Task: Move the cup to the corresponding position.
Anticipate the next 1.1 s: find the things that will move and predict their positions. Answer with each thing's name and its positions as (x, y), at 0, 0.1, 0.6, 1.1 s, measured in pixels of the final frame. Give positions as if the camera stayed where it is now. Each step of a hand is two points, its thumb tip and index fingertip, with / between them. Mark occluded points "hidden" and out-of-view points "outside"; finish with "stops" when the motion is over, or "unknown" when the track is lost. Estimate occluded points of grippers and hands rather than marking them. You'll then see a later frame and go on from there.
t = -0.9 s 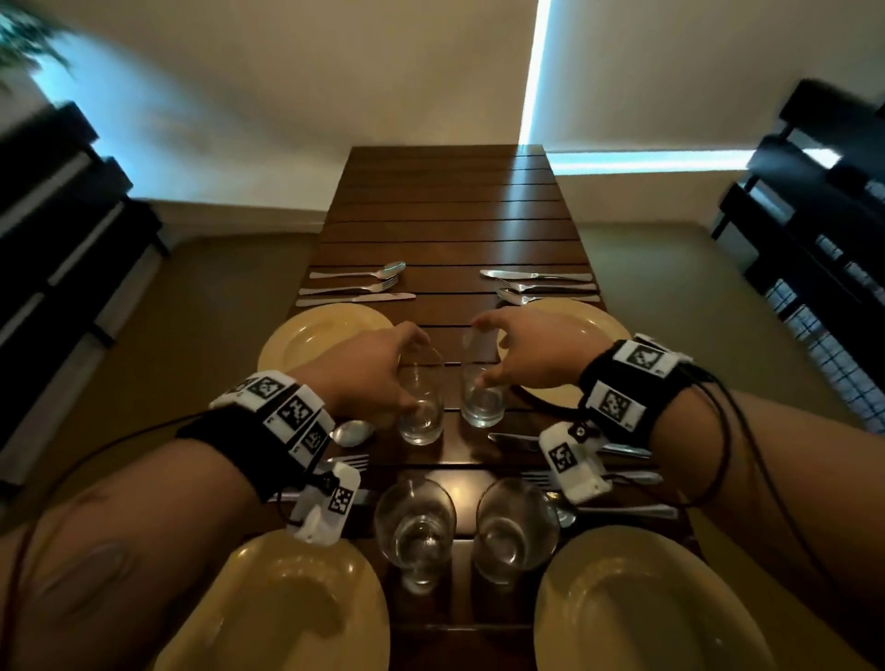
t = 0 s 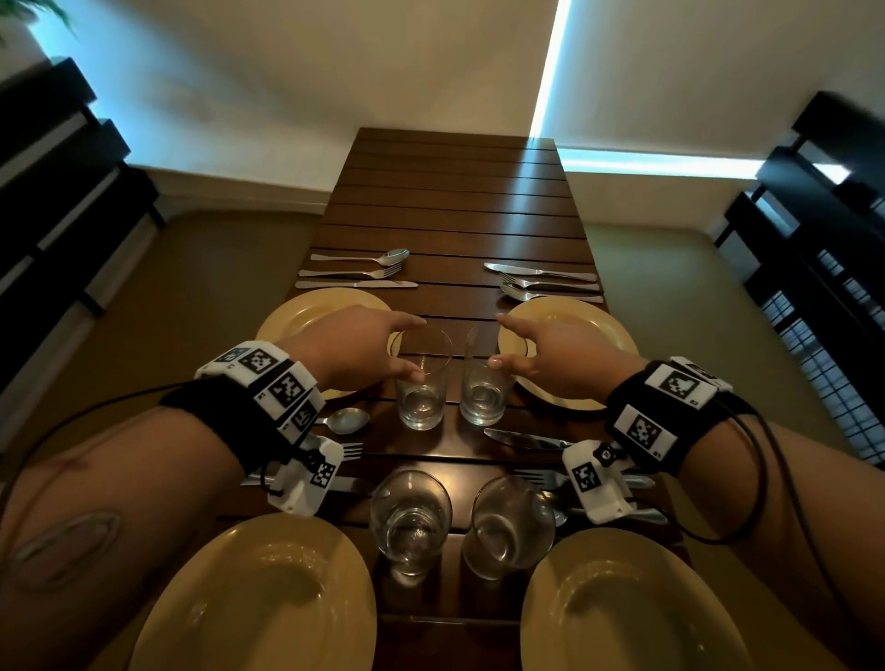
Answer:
left hand: (420, 373)/(424, 315) (422, 368)/(424, 312) (426, 356)/(426, 302) (429, 356)/(419, 287)

